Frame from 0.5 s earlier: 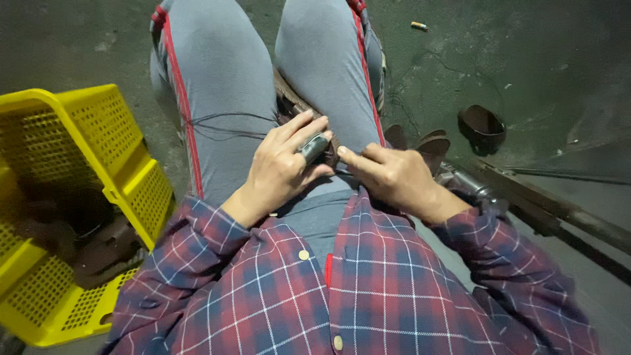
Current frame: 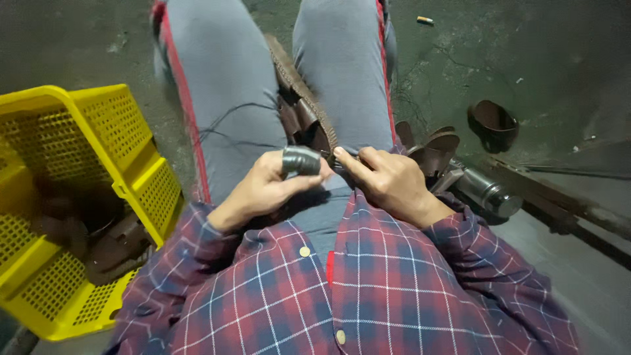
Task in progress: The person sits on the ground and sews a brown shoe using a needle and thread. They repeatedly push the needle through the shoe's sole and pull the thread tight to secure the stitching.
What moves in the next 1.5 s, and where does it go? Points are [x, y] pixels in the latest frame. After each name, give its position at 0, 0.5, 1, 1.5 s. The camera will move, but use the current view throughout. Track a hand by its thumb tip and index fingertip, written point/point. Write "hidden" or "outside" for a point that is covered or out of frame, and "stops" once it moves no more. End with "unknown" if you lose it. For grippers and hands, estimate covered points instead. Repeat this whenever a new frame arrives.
sewing awl needle: [337, 156] [337, 158] [352, 167] [341, 167]
left hand: [321, 179]/[325, 177] [316, 160]/[316, 146] [298, 177]/[294, 166] [310, 170]/[313, 172]
right hand: [354, 166]/[338, 154] [362, 168]/[337, 152] [369, 191]/[358, 164] [344, 175]/[341, 165]

